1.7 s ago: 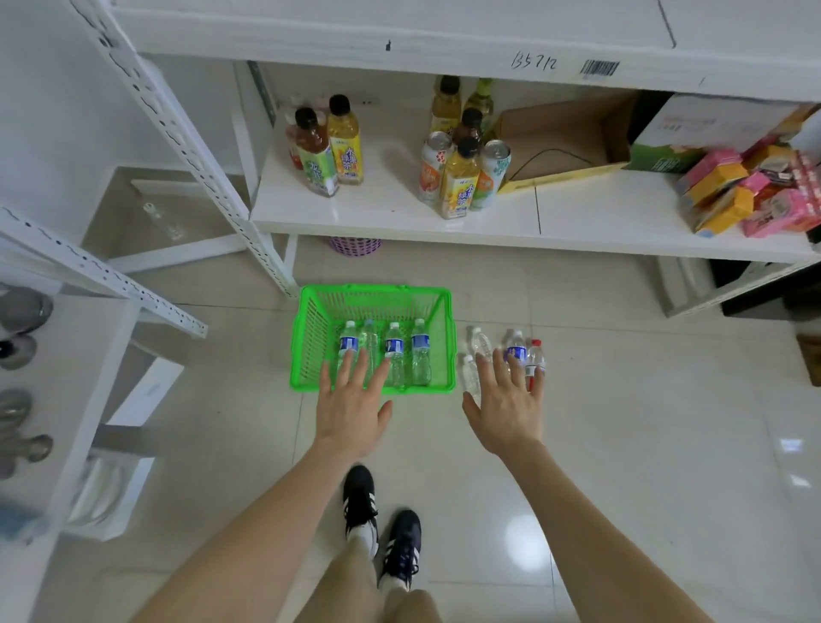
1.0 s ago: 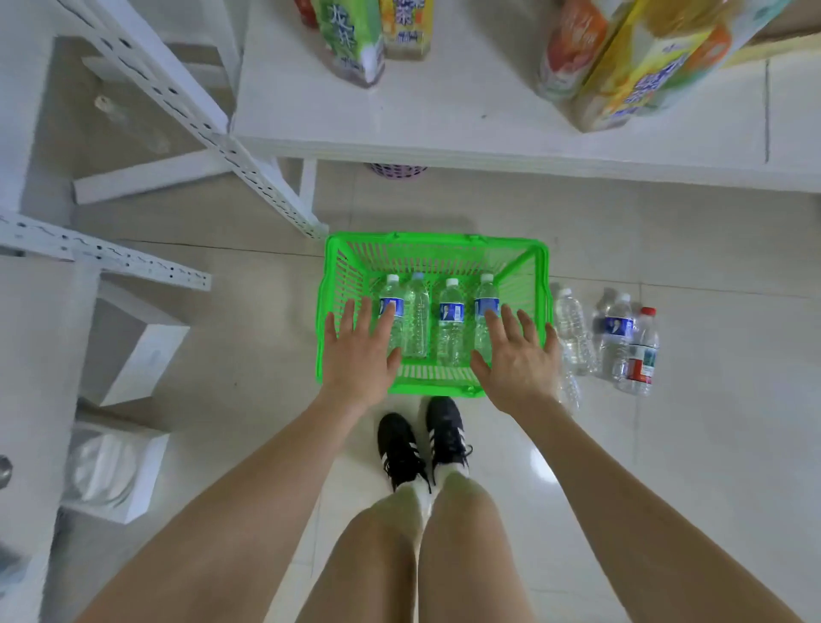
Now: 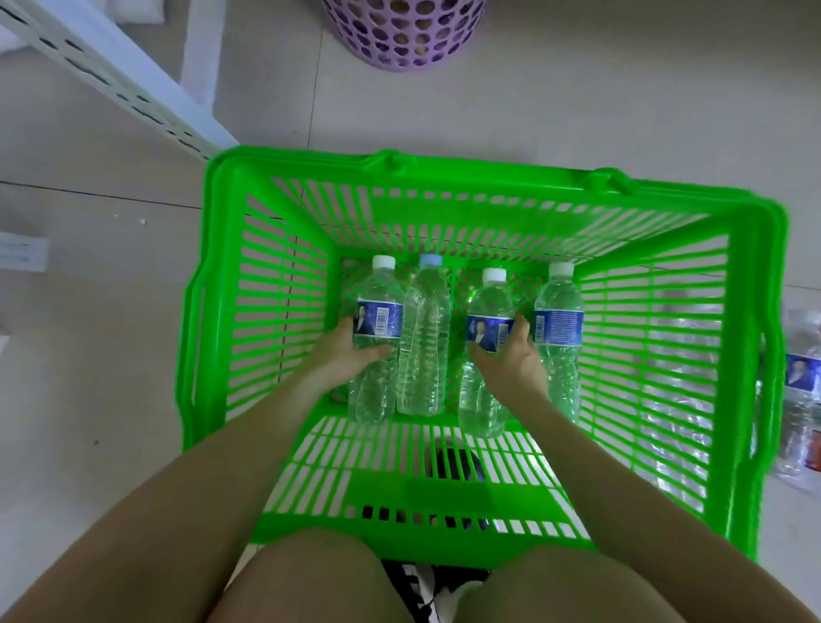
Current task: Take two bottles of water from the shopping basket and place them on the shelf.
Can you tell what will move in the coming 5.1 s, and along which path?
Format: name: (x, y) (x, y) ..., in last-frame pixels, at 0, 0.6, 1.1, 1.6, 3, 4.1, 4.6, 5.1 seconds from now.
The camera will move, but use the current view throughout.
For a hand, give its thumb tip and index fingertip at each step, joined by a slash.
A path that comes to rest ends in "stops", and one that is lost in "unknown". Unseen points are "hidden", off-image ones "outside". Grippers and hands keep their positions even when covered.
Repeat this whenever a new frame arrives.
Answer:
blue-label water bottle with white cap: (376, 343) (378, 349) (372, 356) (332, 503) hidden hidden hidden hidden
blue-label water bottle with white cap: (486, 353) (476, 359) (517, 372) (642, 500) hidden hidden hidden hidden
left hand: (396, 346)/(375, 323) (404, 351)/(369, 324) (397, 364)/(363, 328) (363, 558)/(318, 457) unknown
right hand: (469, 342)/(515, 319) (461, 345)/(497, 321) (499, 361)/(528, 339) (642, 494)/(683, 419) unknown

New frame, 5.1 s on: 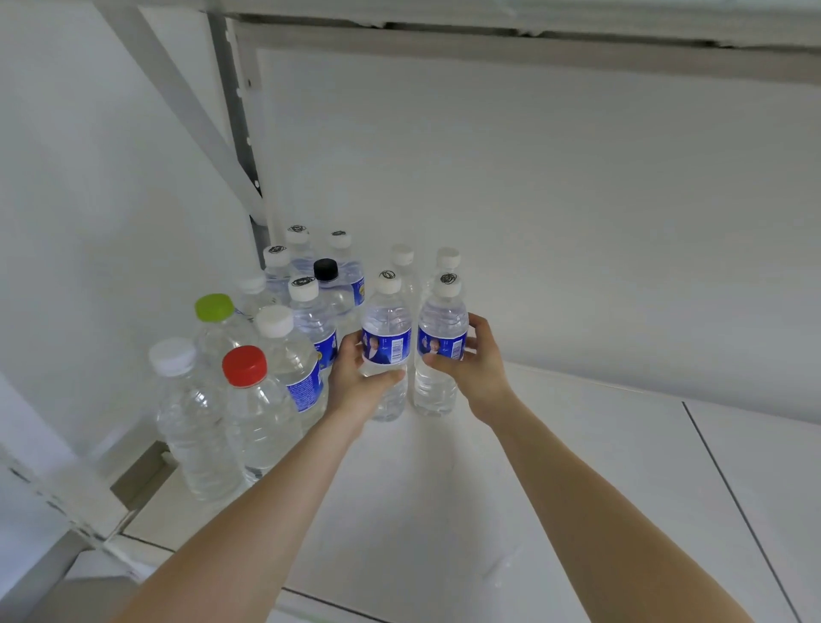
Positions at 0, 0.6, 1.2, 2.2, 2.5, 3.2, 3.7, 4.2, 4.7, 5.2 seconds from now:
blue-label water bottle with white cap: (386, 348) (394, 340) (396, 323) stops
blue-label water bottle with white cap: (440, 348) (441, 343) (441, 328) stops
left hand: (403, 372)/(375, 337) (407, 367)/(384, 331) (396, 403)/(374, 366) outside outside outside outside outside outside outside
right hand: (423, 358)/(452, 318) (424, 356)/(451, 317) (456, 384)/(482, 351) outside outside outside outside outside outside outside

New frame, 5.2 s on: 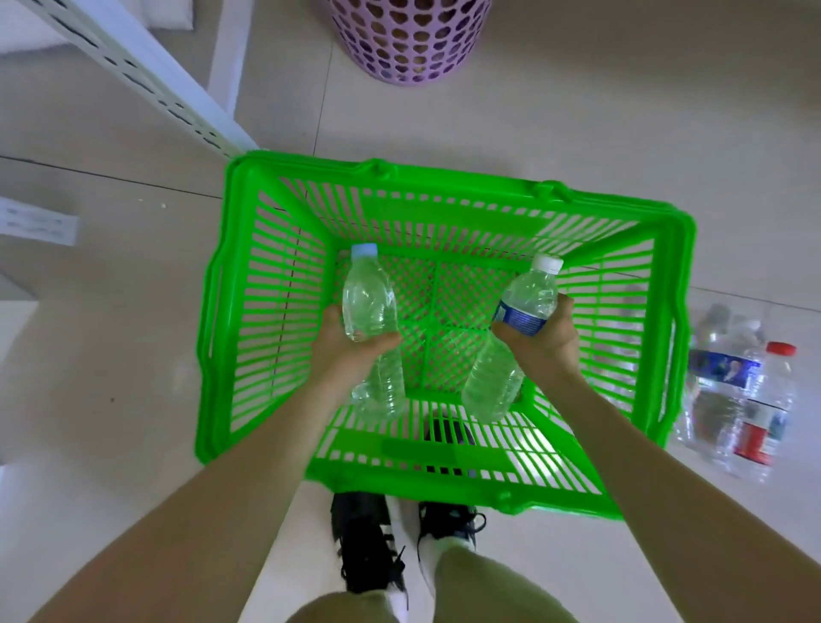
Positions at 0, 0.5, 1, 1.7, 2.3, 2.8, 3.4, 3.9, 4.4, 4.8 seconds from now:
unlabeled water bottle with blue cap: (373, 333) (349, 399) hidden hidden hidden hidden hidden hidden hidden hidden
blue-label water bottle with white cap: (513, 339) (586, 390) hidden hidden hidden hidden hidden hidden hidden hidden
left hand: (400, 335)/(358, 314) (405, 398)/(325, 352) unknown
right hand: (497, 325)/(539, 303) (570, 369)/(633, 328) unknown

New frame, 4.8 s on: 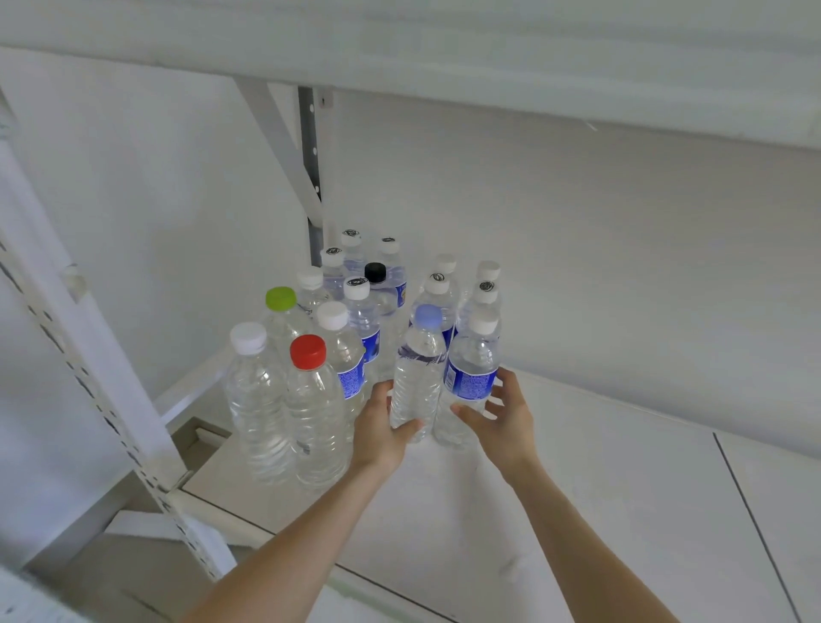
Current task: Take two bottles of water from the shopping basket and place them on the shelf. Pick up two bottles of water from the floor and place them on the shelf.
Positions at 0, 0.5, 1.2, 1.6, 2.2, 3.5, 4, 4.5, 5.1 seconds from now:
unlabeled water bottle with blue cap: (418, 375) (421, 349) stops
blue-label water bottle with white cap: (470, 382) (465, 363) stops
left hand: (420, 423)/(398, 388) (406, 479)/(391, 441) outside outside outside outside outside outside outside
right hand: (452, 405)/(482, 369) (478, 454)/(503, 416) outside outside unknown

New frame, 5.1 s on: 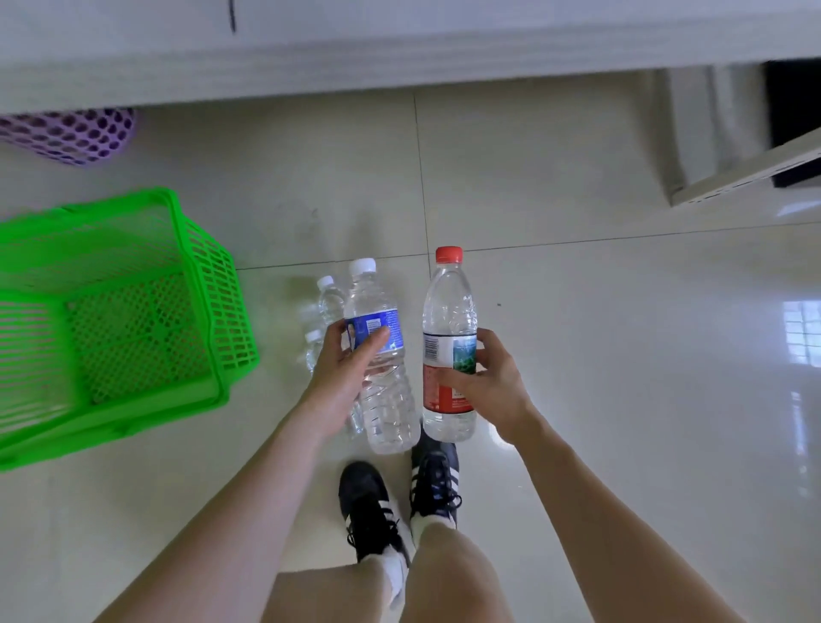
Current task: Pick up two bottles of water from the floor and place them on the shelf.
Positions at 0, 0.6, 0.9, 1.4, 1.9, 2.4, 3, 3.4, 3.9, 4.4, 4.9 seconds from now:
blue-label water bottle with white cap: (380, 356) (151, 470) hidden hidden hidden hidden hidden hidden hidden hidden hidden
red-label water bottle with red cap: (449, 347) (527, 367) hidden hidden hidden hidden hidden hidden hidden hidden hidden
left hand: (390, 329)/(371, 322) (118, 386)/(114, 352) unknown
right hand: (432, 373)/(456, 337) (485, 488)/(534, 316) unknown

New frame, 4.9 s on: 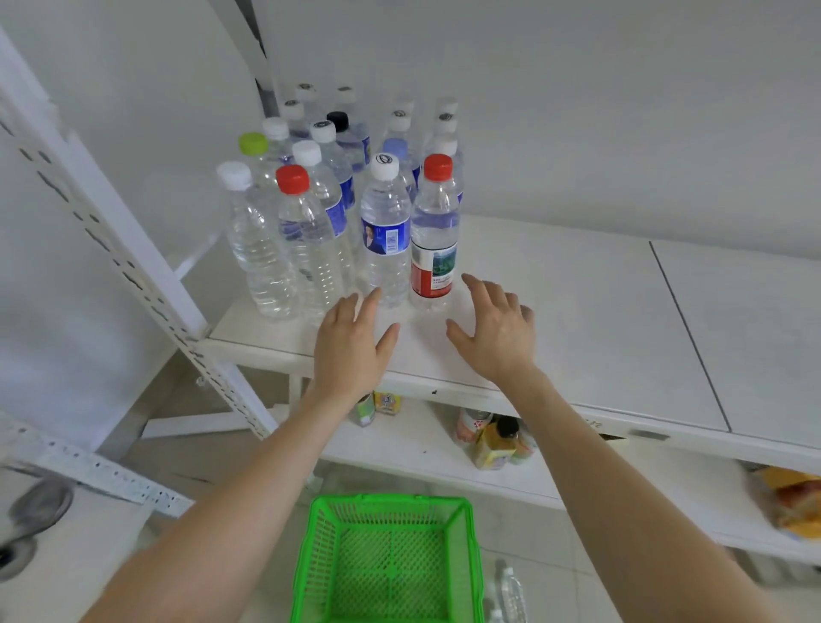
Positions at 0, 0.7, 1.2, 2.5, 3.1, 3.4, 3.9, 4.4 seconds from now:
unlabeled water bottle with white cap: (496, 615) (496, 615) (496, 615) (496, 615) outside outside outside outside
unlabeled water bottle with white cap: (513, 596) (513, 596) (513, 596) (513, 596) (519, 620) outside outside outside
left hand: (394, 323)/(372, 292) (485, 570)/(475, 506) outside outside outside outside outside outside
right hand: (450, 322)/(468, 278) (550, 573)/(579, 512) outside outside/(541, 592) outside/(519, 605) outside/(524, 617) outside/(572, 614) outside/(640, 606)

